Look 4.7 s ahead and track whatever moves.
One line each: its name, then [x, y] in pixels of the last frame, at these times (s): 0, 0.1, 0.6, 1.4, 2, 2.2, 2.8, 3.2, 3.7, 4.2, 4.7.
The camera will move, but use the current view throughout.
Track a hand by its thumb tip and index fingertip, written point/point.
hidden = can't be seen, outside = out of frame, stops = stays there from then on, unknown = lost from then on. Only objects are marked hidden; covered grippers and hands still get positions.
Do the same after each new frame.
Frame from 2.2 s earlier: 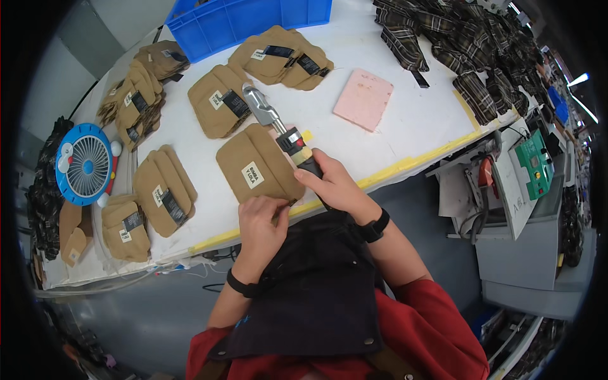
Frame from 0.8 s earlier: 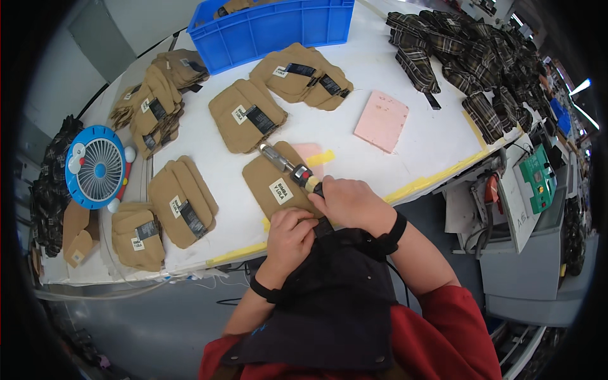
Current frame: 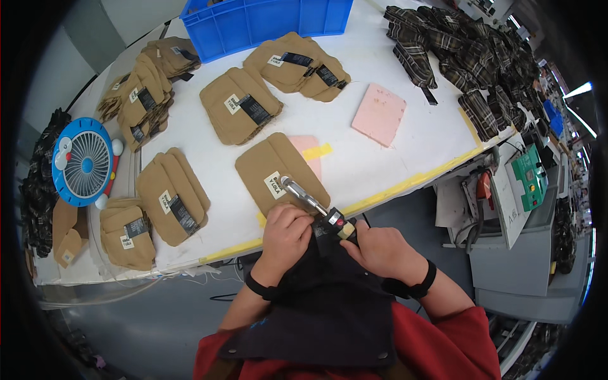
handheld mini iron with black handle: [332, 216] [332, 211] [334, 210] [304, 161] [326, 199] [332, 210] [336, 217] [337, 220] [332, 204] [322, 195] [321, 184]
right hand: [342, 241]/[361, 232] [342, 238]/[361, 229] [345, 236]/[365, 228] [320, 189]/[342, 186] [338, 228]/[357, 217] [344, 237]/[362, 228] [346, 245]/[364, 233] [349, 244]/[367, 237] [345, 232]/[365, 223] [334, 218]/[355, 214] [338, 211]/[358, 204]

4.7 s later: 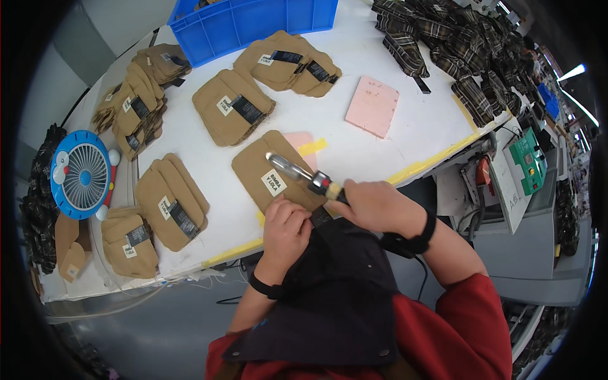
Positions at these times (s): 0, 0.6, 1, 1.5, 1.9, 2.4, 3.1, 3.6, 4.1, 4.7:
handheld mini iron with black handle: [317, 180] [302, 158] [357, 215] [306, 159] [315, 155] [329, 144] [338, 142] stops
tan fabric panel with labels: [277, 175] [279, 175] [278, 174] [279, 174] [278, 177] [280, 181] [282, 192] [163, 210] stops
tan fabric panel with labels: [231, 106] [231, 106] [231, 106] [231, 106] [231, 106] [231, 106] [231, 106] [231, 106] [232, 101] [264, 141]
left hand: [307, 219]/[308, 216] [306, 219]/[307, 218] [305, 219]/[306, 218] [306, 218]/[307, 216] [291, 208]/[295, 199] [274, 178]/[264, 148] [262, 173]/[253, 163] [166, 167]/[163, 143] [233, 145]/[232, 123] [270, 186]/[269, 183]
right hand: [336, 207]/[355, 198] [317, 183]/[338, 176] [373, 240]/[390, 227] [323, 186]/[343, 178] [330, 178]/[342, 180] [336, 173]/[338, 176] [344, 170]/[342, 171] [341, 173]/[338, 170] stops

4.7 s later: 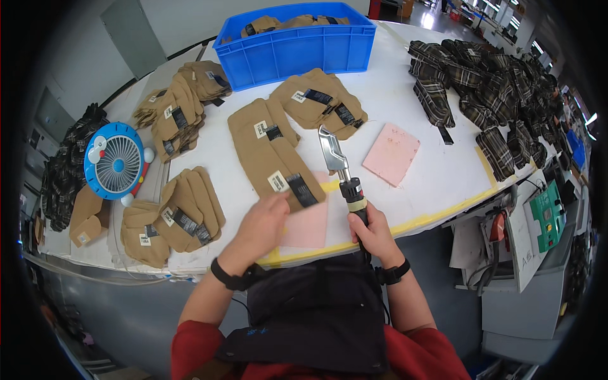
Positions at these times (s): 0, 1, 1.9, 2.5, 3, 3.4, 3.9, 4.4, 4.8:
handheld mini iron with black handle: [350, 186] [348, 184] [353, 202] [338, 221] [314, 199] [335, 234] [304, 190] [332, 228] [334, 234]
tan fabric panel with labels: [282, 174] [291, 202] stops
left hand: [283, 214]/[282, 211] [308, 242]/[307, 228] [312, 228]/[297, 195] [308, 245]/[313, 244] stops
right hand: [348, 216]/[348, 211] [348, 215]/[348, 210] [356, 231]/[367, 230] [349, 248]/[361, 239] [324, 225]/[342, 221] [346, 262]/[365, 256] [316, 214]/[334, 213] [342, 255]/[360, 247] [344, 261]/[362, 254]

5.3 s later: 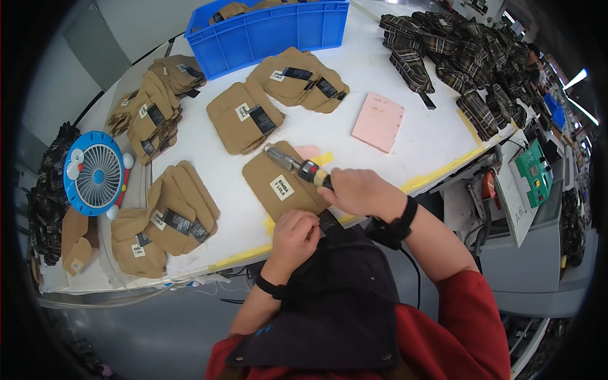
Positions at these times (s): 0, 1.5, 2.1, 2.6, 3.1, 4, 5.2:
handheld mini iron with black handle: [306, 169] [334, 213] [314, 179] [320, 189] [326, 201] [335, 216] [316, 187]
right hand: [322, 192]/[342, 184] [348, 240]/[366, 233] [329, 203]/[349, 196] [334, 211]/[357, 206] [337, 225]/[357, 217] [347, 241]/[364, 229] [335, 218]/[354, 211]

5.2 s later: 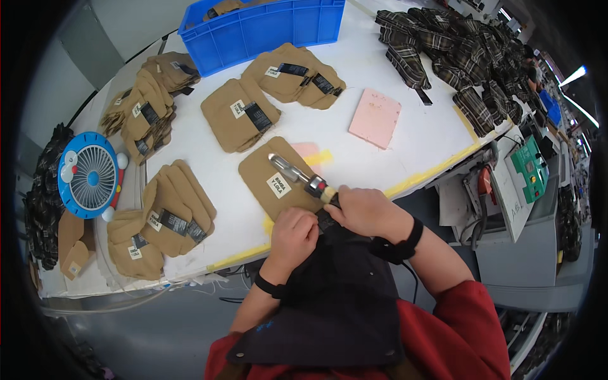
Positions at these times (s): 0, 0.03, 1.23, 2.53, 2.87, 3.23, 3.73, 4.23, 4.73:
handheld mini iron with black handle: [313, 184] [309, 182] [340, 150] [342, 151] [342, 151] [343, 151] [338, 151] stops
tan fabric panel with labels: [283, 180] [283, 180] [285, 185] [201, 228] [180, 217] [175, 214] [172, 211] stops
left hand: [313, 223]/[312, 223] [313, 223]/[312, 224] [268, 177]/[260, 164] [176, 211]/[176, 204] [156, 212]/[146, 207] [151, 212]/[143, 208] [152, 198]/[146, 196] [232, 153]/[231, 135] [238, 140]/[236, 133]
right hand: [333, 216]/[352, 208] [329, 212]/[348, 205] [344, 181]/[349, 181] [347, 180]/[348, 179] [346, 180]/[348, 179] [346, 180]/[348, 179] [345, 181]/[347, 180] stops

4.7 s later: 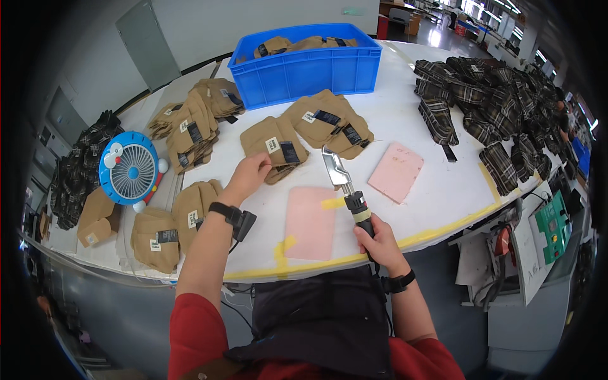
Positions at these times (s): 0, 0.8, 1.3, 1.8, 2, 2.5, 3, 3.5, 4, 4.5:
handheld mini iron with black handle: [354, 199] [353, 198] [351, 197] [344, 256] [341, 255] [334, 248] [321, 210] [330, 222] [333, 233] [325, 230]
tan fabric panel with labels: [273, 145] [299, 215] [303, 217] [301, 222] [301, 221] [299, 220] [298, 220] stops
left hand: [269, 173]/[269, 166] [313, 247]/[302, 217] [309, 258]/[306, 253] [317, 262]/[319, 261] stops
right hand: [354, 229]/[357, 227] [353, 228]/[360, 230] [352, 227]/[359, 229] [353, 284]/[365, 272] [346, 286]/[362, 276] [340, 279]/[358, 275] [333, 239]/[350, 236] [342, 250]/[360, 246] [343, 258]/[364, 254] [336, 258]/[354, 253]

